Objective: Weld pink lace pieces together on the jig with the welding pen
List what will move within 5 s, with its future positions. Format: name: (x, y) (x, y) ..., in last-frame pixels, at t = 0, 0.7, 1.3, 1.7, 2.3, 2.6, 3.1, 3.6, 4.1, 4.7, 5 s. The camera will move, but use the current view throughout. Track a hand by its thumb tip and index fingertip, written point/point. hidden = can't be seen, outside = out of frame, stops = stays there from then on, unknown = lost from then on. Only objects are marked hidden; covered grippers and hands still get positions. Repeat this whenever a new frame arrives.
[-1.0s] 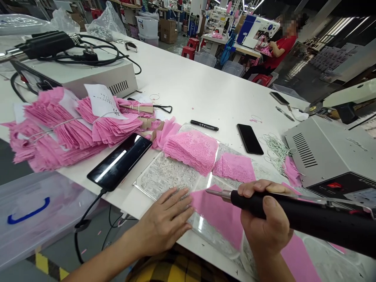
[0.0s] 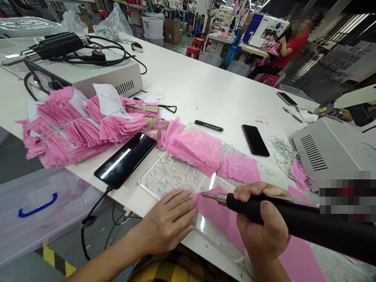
black welding pen: (295, 220) (338, 250) (278, 223) (284, 223) outside outside outside outside outside outside outside
left hand: (192, 223)/(199, 212) (192, 221)/(201, 212) (191, 224)/(199, 212) (192, 224)/(199, 211) (215, 235)/(226, 229) (216, 243)/(227, 234) (214, 248)/(225, 238) (216, 250)/(228, 241) (215, 249)/(229, 241) (216, 249)/(229, 242) (225, 249)/(241, 245)
right hand: (260, 200)/(265, 195) (329, 234)/(325, 222) (250, 205)/(256, 201) (251, 202)/(257, 199) (374, 252)/(372, 245) (362, 246)/(363, 237) (359, 246)/(360, 238) (374, 265)/(370, 251) (374, 263)/(371, 254) outside/(371, 273) outside

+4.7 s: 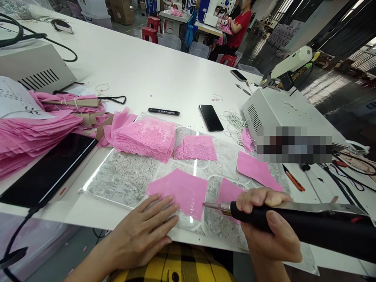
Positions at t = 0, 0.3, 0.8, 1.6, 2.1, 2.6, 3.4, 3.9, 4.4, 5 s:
black welding pen: (297, 222) (330, 221) (365, 215) outside outside (334, 197) (328, 208) (329, 214) (338, 222) (345, 212)
left hand: (169, 231)/(180, 220) (176, 229)/(189, 220) (242, 235)/(242, 211) unknown
right hand: (268, 211)/(267, 206) (304, 207)/(304, 199) (319, 192)/(324, 187) (348, 212)/(348, 207) (344, 211)/(347, 209) (294, 179)/(296, 177) (292, 192)/(295, 187) (292, 198)/(292, 194) (303, 204)/(303, 200) (301, 190)/(307, 191)

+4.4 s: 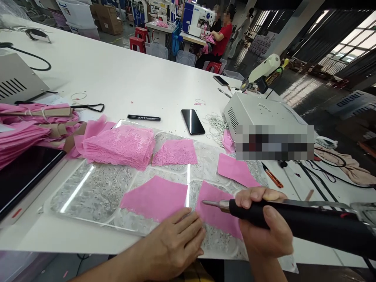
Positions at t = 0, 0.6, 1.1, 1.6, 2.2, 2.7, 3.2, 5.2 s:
black welding pen: (295, 221) (303, 209) (330, 225) (359, 238) (372, 255) outside outside outside
layered pink lace panel: (157, 198) (157, 198) (157, 198) (157, 198) (157, 198) (157, 198) (157, 198) (165, 209)
left hand: (205, 248)/(208, 233) (204, 246)/(208, 233) (203, 245)/(208, 233) (204, 242)/(211, 231) (205, 243)/(212, 232) (204, 241)/(212, 233) (204, 239)/(214, 234) (138, 195)/(141, 197)
right hand: (266, 205)/(267, 200) (267, 191)/(272, 190) (292, 204)/(297, 201) (311, 212)/(314, 210) (318, 222)/(321, 221) (344, 246)/(344, 241) (359, 258)/(357, 253) (215, 257)/(212, 244)

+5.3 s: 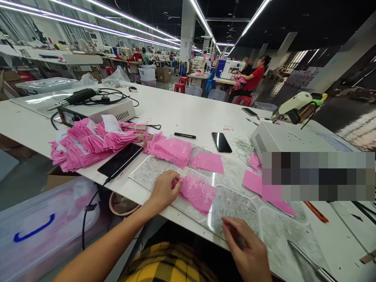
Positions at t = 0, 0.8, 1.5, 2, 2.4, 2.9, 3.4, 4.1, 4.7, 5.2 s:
layered pink lace panel: (197, 193) (200, 164) (172, 146) stops
sheer pink lace piece: (207, 162) (206, 161) (204, 161) (205, 162) (208, 163) (195, 194) (200, 193) stops
left hand: (178, 182)/(180, 183) (186, 148)/(186, 150) (188, 157)/(197, 161) (201, 156)/(204, 157) (195, 169)/(196, 170) (178, 180)/(182, 187) (184, 178)/(189, 180) (193, 162)/(194, 165) (196, 160)/(195, 161) (194, 158)/(194, 159)
right hand: (226, 230)/(223, 223) (214, 153)/(218, 161) (216, 164)/(211, 162) (210, 168)/(210, 160) (215, 176)/(209, 175) (206, 180)/(201, 180) (197, 164)/(197, 169) (199, 160)/(204, 166) (199, 158)/(202, 164) (199, 155)/(203, 161)

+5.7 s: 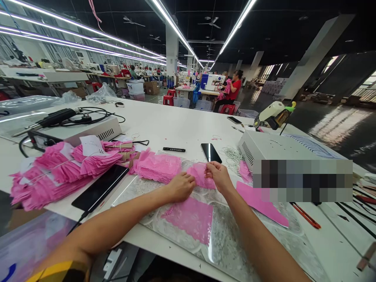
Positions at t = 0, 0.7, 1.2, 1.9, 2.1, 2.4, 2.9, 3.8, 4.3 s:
sheer pink lace piece: (201, 177) (250, 205) (262, 243) (258, 242) stops
plain pink fabric piece: (260, 202) (260, 202) (260, 202) (261, 198) (260, 197) (256, 197) (255, 198) (254, 199) (253, 231)
left hand: (192, 187)/(192, 188) (221, 197)/(221, 196) (227, 238)/(226, 239) (238, 196)/(240, 196) (241, 194)/(239, 192) (246, 193)/(242, 189) (248, 190)/(243, 190) (246, 187)/(245, 190) (235, 224)/(233, 228)
right hand: (204, 162)/(206, 167) (264, 206)/(262, 211) (276, 252)/(285, 263) (284, 227)/(279, 227) (283, 216)/(277, 217) (274, 210)/(268, 210) (265, 208)/(261, 209) (259, 205)/(261, 196) (273, 250)/(263, 247)

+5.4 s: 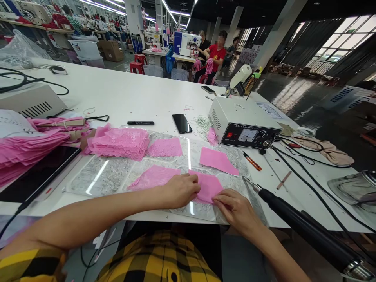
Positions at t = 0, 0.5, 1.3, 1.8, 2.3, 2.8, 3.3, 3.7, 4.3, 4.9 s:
plain pink fabric piece: (207, 187) (210, 188) (208, 186) (205, 183) (208, 191) (194, 197) stops
plain pink fabric piece: hidden hidden hidden hidden (208, 184) (190, 185) (165, 182) (169, 182) (165, 183) (159, 184)
left hand: (196, 193)/(193, 196) (196, 199)/(194, 196) (195, 194)/(194, 196) (196, 198)/(194, 197) (192, 192)/(192, 195) (179, 173)/(184, 174) (160, 161)/(162, 174) (159, 178)/(163, 172) (154, 176)/(157, 170) (141, 178)/(148, 170)
right hand: (216, 199)/(211, 203) (226, 204)/(221, 203) (204, 201)/(202, 201) (204, 196)/(201, 201) (229, 194)/(223, 193) (193, 167)/(187, 168) (167, 168)/(161, 166) (186, 180)/(185, 179) (182, 178)/(186, 185) (174, 180)/(173, 182)

